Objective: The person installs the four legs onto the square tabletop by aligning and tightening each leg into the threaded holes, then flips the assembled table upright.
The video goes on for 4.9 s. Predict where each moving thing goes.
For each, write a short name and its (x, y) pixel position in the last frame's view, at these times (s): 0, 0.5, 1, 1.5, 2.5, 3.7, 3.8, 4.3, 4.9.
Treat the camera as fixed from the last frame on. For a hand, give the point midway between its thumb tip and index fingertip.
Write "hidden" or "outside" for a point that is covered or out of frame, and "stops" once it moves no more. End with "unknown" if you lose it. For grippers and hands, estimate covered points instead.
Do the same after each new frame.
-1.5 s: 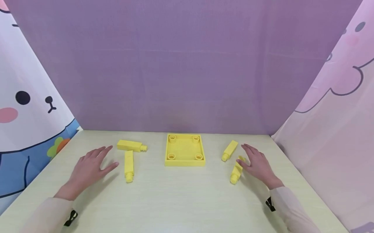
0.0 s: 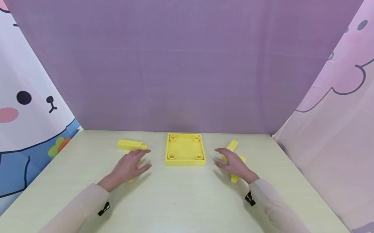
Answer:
yellow square tabletop: (185, 150) (185, 150) (185, 150) (185, 150) (185, 149) (184, 156) (184, 157) (184, 160) (183, 161)
left hand: (149, 158) (158, 156) (165, 154) (168, 155) (170, 158) (168, 166) (168, 166) (168, 170) (167, 171)
right hand: (214, 156) (207, 155) (202, 154) (199, 156) (198, 157) (198, 165) (198, 165) (198, 169) (198, 171)

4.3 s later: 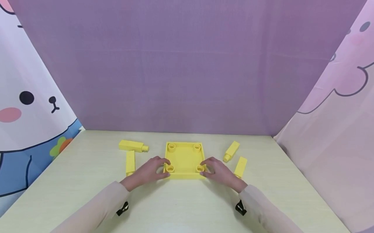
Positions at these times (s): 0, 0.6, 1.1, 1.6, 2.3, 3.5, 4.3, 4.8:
right hand: (199, 170) (200, 172) (201, 170) (212, 164) (231, 158) (239, 160) stops

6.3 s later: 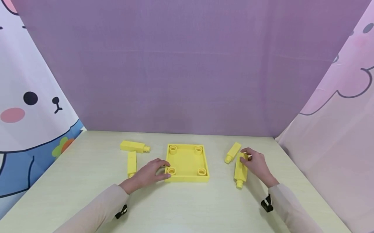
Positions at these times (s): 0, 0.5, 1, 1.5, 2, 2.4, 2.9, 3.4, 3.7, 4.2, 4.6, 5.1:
yellow threaded table leg: (241, 170) (241, 170) (240, 168) (241, 164) (238, 159) (233, 155) (228, 150) (222, 145) (220, 141) (213, 137) (207, 137) (203, 138)
right hand: (240, 156) (240, 155) (239, 154) (240, 152) (239, 147) (235, 145) (229, 142) (223, 137) (221, 133) (214, 130) (209, 129) (203, 130)

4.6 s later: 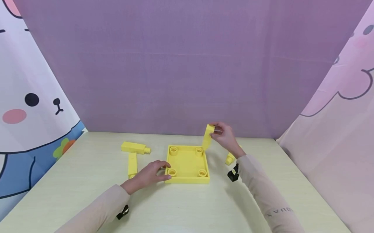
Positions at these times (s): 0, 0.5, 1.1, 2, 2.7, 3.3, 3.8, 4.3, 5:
right hand: (209, 130) (204, 131) (202, 133) stops

